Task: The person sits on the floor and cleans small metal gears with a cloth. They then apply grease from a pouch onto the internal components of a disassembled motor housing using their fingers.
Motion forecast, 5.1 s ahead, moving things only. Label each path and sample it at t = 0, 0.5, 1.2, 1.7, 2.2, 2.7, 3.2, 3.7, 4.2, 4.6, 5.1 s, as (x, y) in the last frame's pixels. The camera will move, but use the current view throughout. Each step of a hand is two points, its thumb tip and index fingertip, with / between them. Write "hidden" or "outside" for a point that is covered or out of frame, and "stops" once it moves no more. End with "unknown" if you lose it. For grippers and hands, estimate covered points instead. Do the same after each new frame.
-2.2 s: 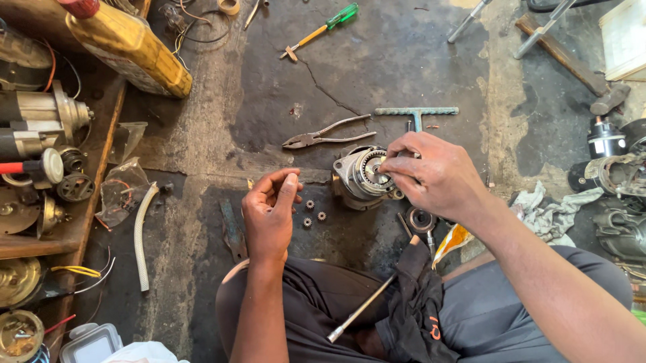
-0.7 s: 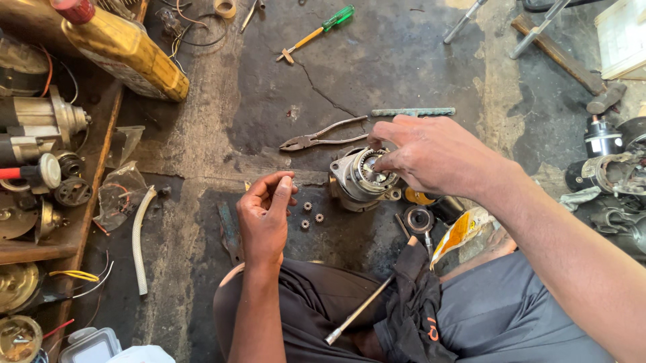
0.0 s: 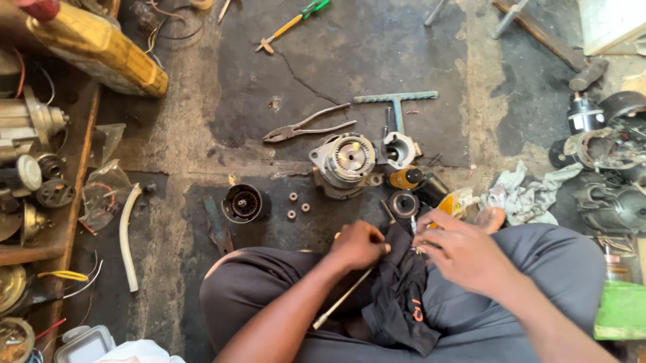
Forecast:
black cloth: (398, 292) (398, 276) (395, 274) (394, 275) (399, 272) (393, 278) (391, 285) (385, 291) (393, 283) (391, 286) (406, 309)
left hand: (391, 247)/(380, 243) (391, 244)/(393, 230) (394, 234)/(397, 234) (399, 241)/(401, 239) (397, 237)/(402, 239) (401, 244)/(405, 247) (404, 251)/(409, 252) (399, 259)/(413, 255) (401, 266)/(412, 266) (404, 269)/(411, 273) (407, 307)/(425, 305)
right hand: (421, 247)/(416, 241) (415, 238)/(415, 233) (418, 239)/(411, 231) (423, 237)/(416, 232) (424, 250)/(418, 229) (415, 256)/(413, 240) (406, 262)/(402, 243) (412, 247)/(409, 229) (352, 165)/(343, 149) (353, 164)/(338, 148) (420, 216)/(414, 200)

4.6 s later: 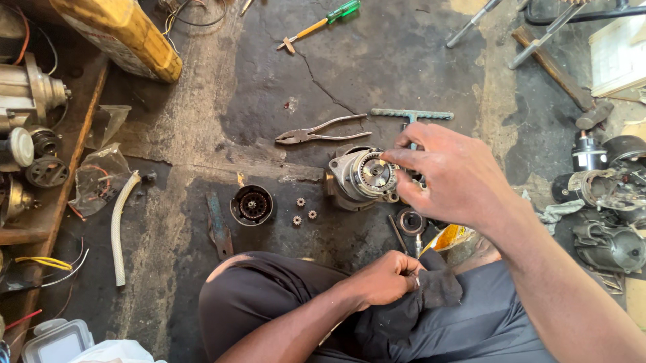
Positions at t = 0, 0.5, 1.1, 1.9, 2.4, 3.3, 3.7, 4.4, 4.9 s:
black cloth: (412, 302) (424, 328) (428, 329) (423, 323) stops
wooden-handled pick: hidden hidden hidden (456, 201) (446, 194) (434, 182) stops
left hand: (420, 286)/(427, 291) (421, 325)/(439, 325) (406, 332)/(415, 317) (398, 323)/(406, 311) (400, 321)/(409, 311) (402, 322)/(410, 313) (402, 322)/(409, 313) stops
right hand: (400, 177)/(385, 159) (453, 237)/(446, 219) (464, 326)/(462, 309) (441, 208)/(433, 196) (430, 207)/(422, 193) (428, 201)/(420, 188) (433, 204)/(425, 190) (429, 206)/(422, 191) (428, 202)/(421, 189)

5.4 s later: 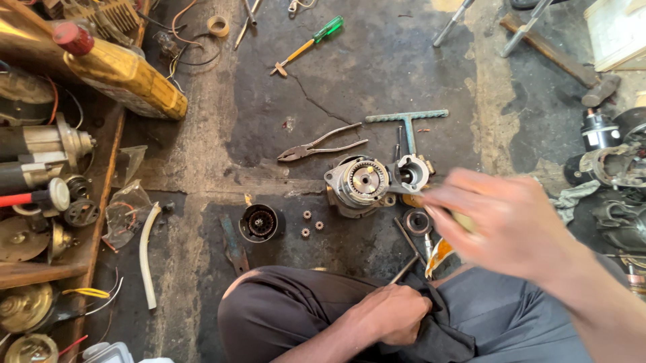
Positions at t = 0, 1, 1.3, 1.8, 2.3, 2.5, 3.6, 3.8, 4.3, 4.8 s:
black cloth: (436, 331) (423, 310) (423, 310) (423, 310) (446, 325) (440, 325) (444, 340) (445, 339) (434, 330) (440, 342)
wooden-handled pick: (444, 209) (388, 243) (391, 240) (400, 255) stops
left hand: (410, 324)/(413, 318) (279, 176)/(275, 168) (281, 169)/(279, 163) (281, 184)/(281, 181) (426, 322)/(425, 310) (432, 316)/(427, 302) (433, 337)/(428, 318) (439, 338)/(428, 330) (435, 328)/(430, 297) (447, 344)/(432, 313)
right hand: (435, 218)/(428, 204) (398, 262)/(387, 244) (399, 273)/(394, 256) (420, 292)/(411, 276) (435, 304)/(437, 301) (454, 300)/(440, 306) (452, 322)/(453, 311) (449, 321)/(448, 311) (451, 324)/(445, 307) (440, 324)/(436, 320)

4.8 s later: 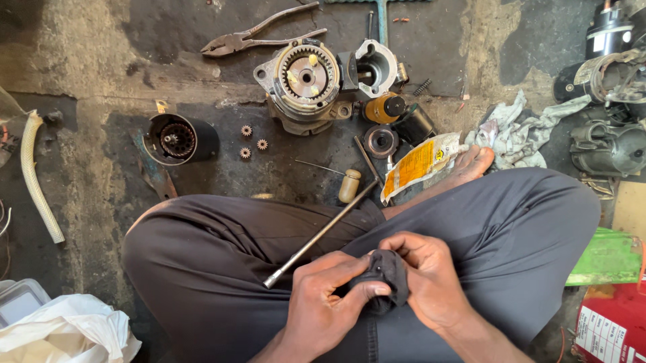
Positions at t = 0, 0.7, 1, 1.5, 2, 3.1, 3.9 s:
black cloth: (382, 280) (373, 282) (364, 285) (362, 285) (383, 268) (350, 275) (450, 175)
long steel T-handle socket wrench: (323, 232) (323, 232) (323, 232) (323, 232) (323, 232) (338, 237) (344, 220)
left hand: (386, 288)/(374, 253) (368, 268)/(370, 259) (361, 264)/(368, 265) (362, 261)/(366, 267) (366, 258)/(369, 266) (337, 255)/(337, 264) (319, 250)/(319, 240)
right hand: (386, 259)/(382, 255) (385, 261)/(383, 244) (382, 275)/(376, 268) (375, 275)/(375, 261) (339, 104)/(332, 82) (354, 279)/(337, 242) (497, 163)/(476, 140)

